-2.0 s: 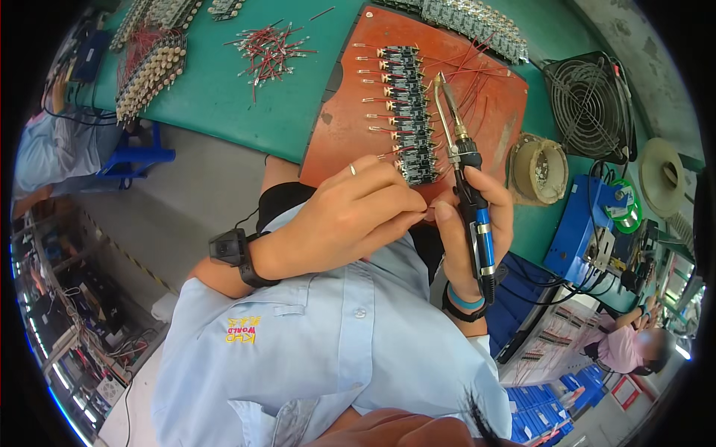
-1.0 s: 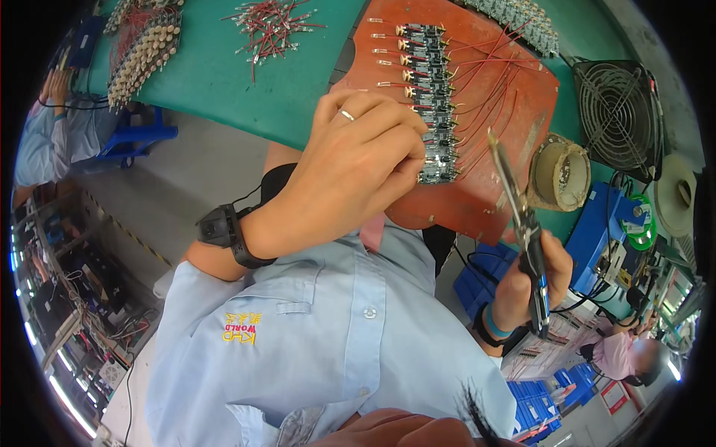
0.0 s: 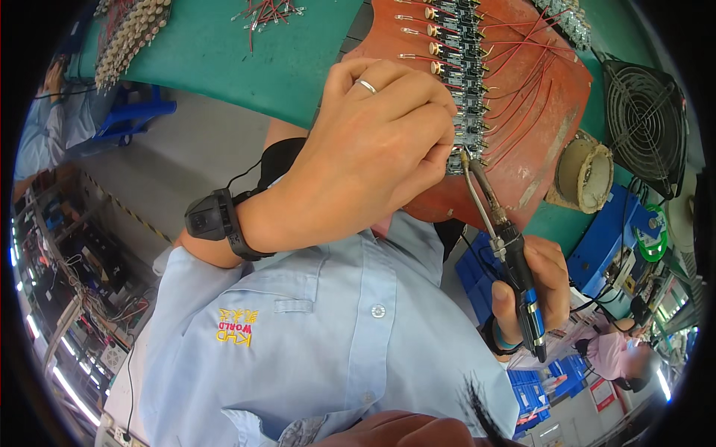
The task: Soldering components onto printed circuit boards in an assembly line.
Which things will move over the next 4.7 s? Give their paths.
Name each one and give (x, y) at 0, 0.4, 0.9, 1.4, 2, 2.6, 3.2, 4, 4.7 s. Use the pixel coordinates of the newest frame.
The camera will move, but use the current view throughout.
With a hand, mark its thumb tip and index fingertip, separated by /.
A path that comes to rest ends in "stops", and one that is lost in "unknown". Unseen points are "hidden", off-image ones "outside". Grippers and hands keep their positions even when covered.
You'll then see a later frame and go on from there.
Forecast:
blue and black soldering iron: (509, 246) (506, 249) (528, 247) (550, 231) (552, 216) (527, 177) (537, 178) (513, 260) (505, 256)
short red wire with LED: hidden hidden hidden (241, 39) (242, 35) (479, 210) (476, 204) hidden hidden
left hand: (432, 144)/(435, 141) (430, 147)/(433, 144) (431, 145)/(434, 140) (427, 160)/(429, 134) (245, 40)/(238, 37) (455, 219)/(471, 206) (451, 200)/(456, 195) (432, 158)/(438, 157) (432, 156)/(436, 158)
right hand: (488, 286)/(529, 250) (480, 285)/(524, 252) (503, 291)/(549, 252) (540, 279)/(569, 236) (542, 261)/(567, 220) (487, 206)/(525, 174) (501, 207)/(535, 179) (499, 304)/(536, 269) (484, 295)/(525, 267)

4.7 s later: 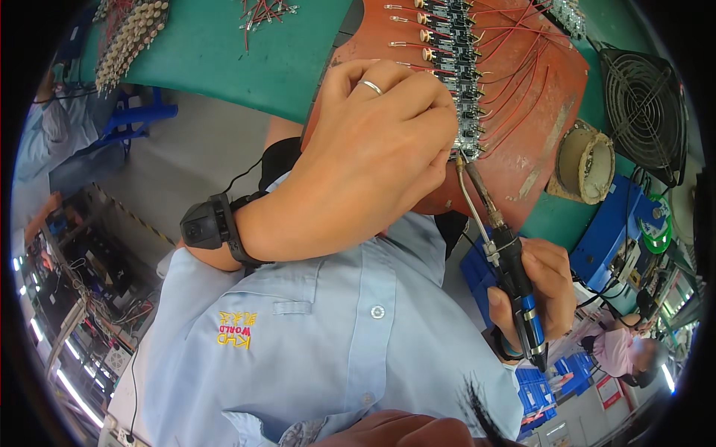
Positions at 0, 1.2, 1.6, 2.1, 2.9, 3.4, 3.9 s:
blue and black soldering iron: (506, 248) (587, 205) (586, 210) (584, 200) (586, 186) (581, 194) (579, 204)
circuit board strip with red wires: (454, 69) (438, 74) (448, 62) hidden hidden hidden hidden
circuit board strip with red wires: hidden hidden hidden (120, 38) (137, 26) hidden hidden
short red wire with LED: hidden (416, 129) (438, 141) hidden hidden hidden hidden
short red wire with LED: hidden (413, 154) (438, 165) hidden hidden hidden hidden
left hand: (427, 146)/(431, 149) outside outside unknown
right hand: (485, 290)/(527, 259) (588, 260)/(591, 215) (588, 264)/(588, 217) (589, 239)/(588, 204) (591, 227)/(590, 199) (588, 233)/(587, 202) (585, 246)/(585, 212)

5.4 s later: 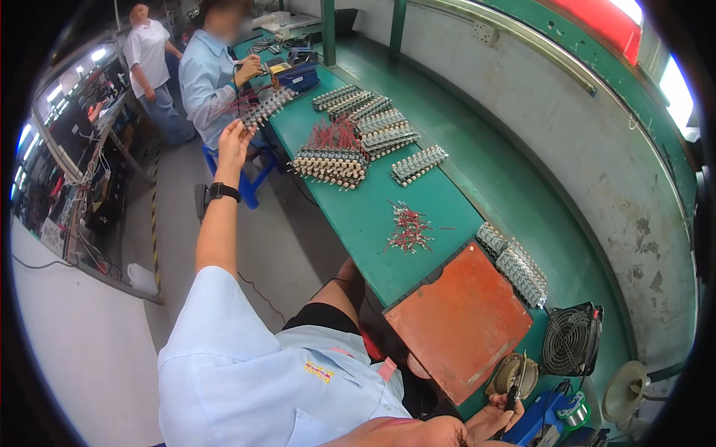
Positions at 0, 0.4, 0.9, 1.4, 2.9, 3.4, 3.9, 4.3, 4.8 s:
blue and black soldering iron: (515, 391) (513, 390) (516, 391) (514, 392) (515, 391) (497, 359) (520, 366) (533, 380) (531, 389)
circuit board strip with red wires: (268, 107) (300, 131) (304, 132) (309, 130) hidden hidden hidden hidden hidden
circuit board strip with red wires: (331, 155) (331, 155) (331, 155) (331, 155) (437, 327) (440, 329) (419, 326) (441, 337) (440, 333)
left hand: (240, 122)/(240, 120) (275, 140)/(276, 137) (310, 153)/(300, 148) (315, 155)/(303, 141) (409, 304)/(421, 284) (392, 356)/(415, 343) (410, 340)/(429, 325) (439, 351)/(450, 334) (400, 251)/(400, 246)
right hand: (514, 413)/(516, 398) (517, 414)/(516, 395) (515, 409)/(516, 394) (514, 416)/(515, 398) (510, 418)/(524, 396) (487, 375)/(506, 361) (512, 382)/(529, 370) (524, 401)/(540, 385) (523, 409)/(543, 393)

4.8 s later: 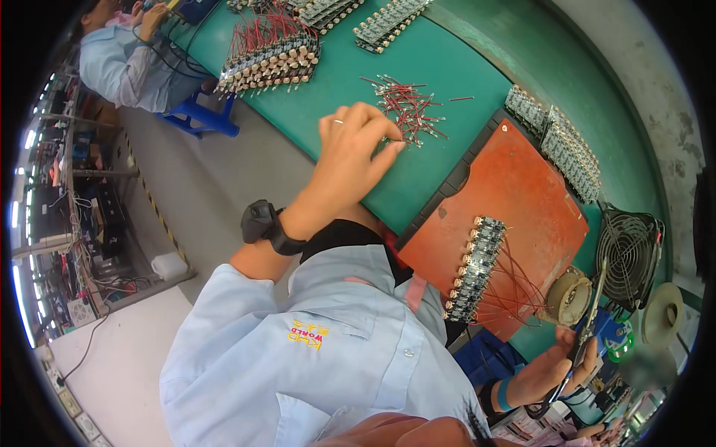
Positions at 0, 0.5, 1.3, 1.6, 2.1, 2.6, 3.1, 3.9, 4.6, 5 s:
blue and black soldering iron: (584, 335) (543, 295) (509, 281) (517, 283) (527, 287) (553, 302) (535, 308) (514, 300) (526, 305) (527, 302)
short red wire with LED: (398, 143) (429, 201) (475, 310) (483, 305) (481, 297) (470, 229) hidden hidden hidden hidden
left hand: (399, 150)/(397, 142) (399, 204)/(406, 194) (454, 306)/(467, 298) (464, 305)/(475, 298) (463, 295)/(469, 288) (463, 229)/(464, 226) (471, 220)/(475, 218) stops
right hand: (572, 368)/(595, 338) (505, 332)/(539, 294) (481, 304)/(503, 285) (485, 306)/(509, 288) (497, 308)/(528, 289) (536, 330)/(565, 299) (519, 345)/(550, 317) (496, 329)/(529, 305) (502, 335)/(539, 310) (500, 337)/(538, 308)

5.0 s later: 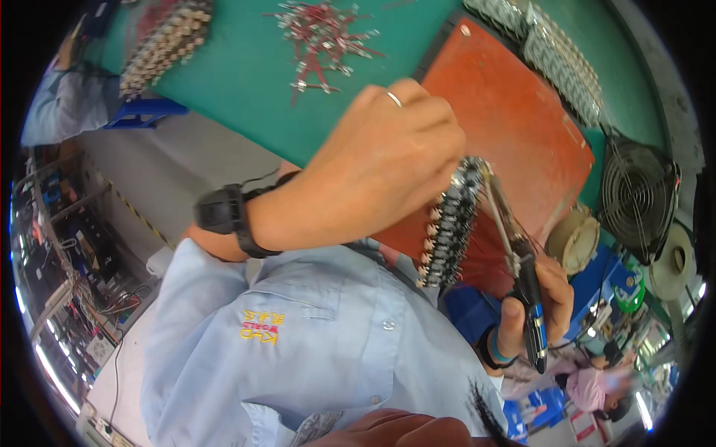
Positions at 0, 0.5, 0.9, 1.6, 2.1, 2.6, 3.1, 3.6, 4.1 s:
blue and black soldering iron: (524, 263) (542, 247) (533, 258) (541, 265) (518, 237) (529, 242) (546, 268) (508, 279) (500, 272)
short red wire with LED: hidden hidden (338, 101) (415, 196) (472, 280) (470, 267) hidden hidden hidden
left hand: (440, 163)/(443, 158) (310, 89)/(304, 81) (325, 99)/(323, 92) (408, 193)/(419, 190) (450, 271)/(463, 266) (446, 253)/(453, 249) (428, 197)/(433, 197) (435, 176)/(436, 176) (433, 179)/(437, 177)
right hand: (490, 307)/(537, 270) (532, 289)/(559, 252) (522, 295)/(549, 257) (519, 311)/(549, 256) (481, 265)/(511, 242) (491, 269)/(525, 247) (515, 309)/(562, 261) (483, 314)/(523, 283) (479, 304)/(518, 276)

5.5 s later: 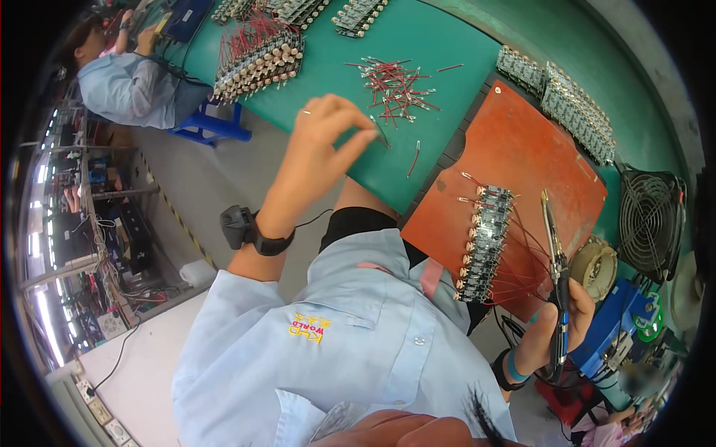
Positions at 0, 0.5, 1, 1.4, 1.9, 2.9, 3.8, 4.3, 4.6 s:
blue and black soldering iron: (559, 274) (552, 280) (540, 270) (533, 264) (558, 298) (519, 297) (546, 300) (553, 286) (546, 286)
short red wire with LED: (414, 159) (410, 157) (489, 267) (490, 270) hidden hidden hidden hidden hidden
left hand: (363, 130)/(363, 122) (398, 147)/(397, 140) (470, 261)/(478, 257) (468, 265)/(474, 263) (469, 219)/(482, 198) (475, 212)/(486, 192) (478, 212)/(486, 191) (357, 138)/(357, 129) (358, 144)/(353, 142)
right hand: (550, 309)/(571, 280) (536, 307)/(566, 283) (506, 312)/(545, 273) (502, 305)/(537, 266) (537, 341)/(574, 306) (500, 326)/(534, 305) (528, 334)/(560, 308) (543, 318)/(566, 291) (536, 319)/(560, 292)

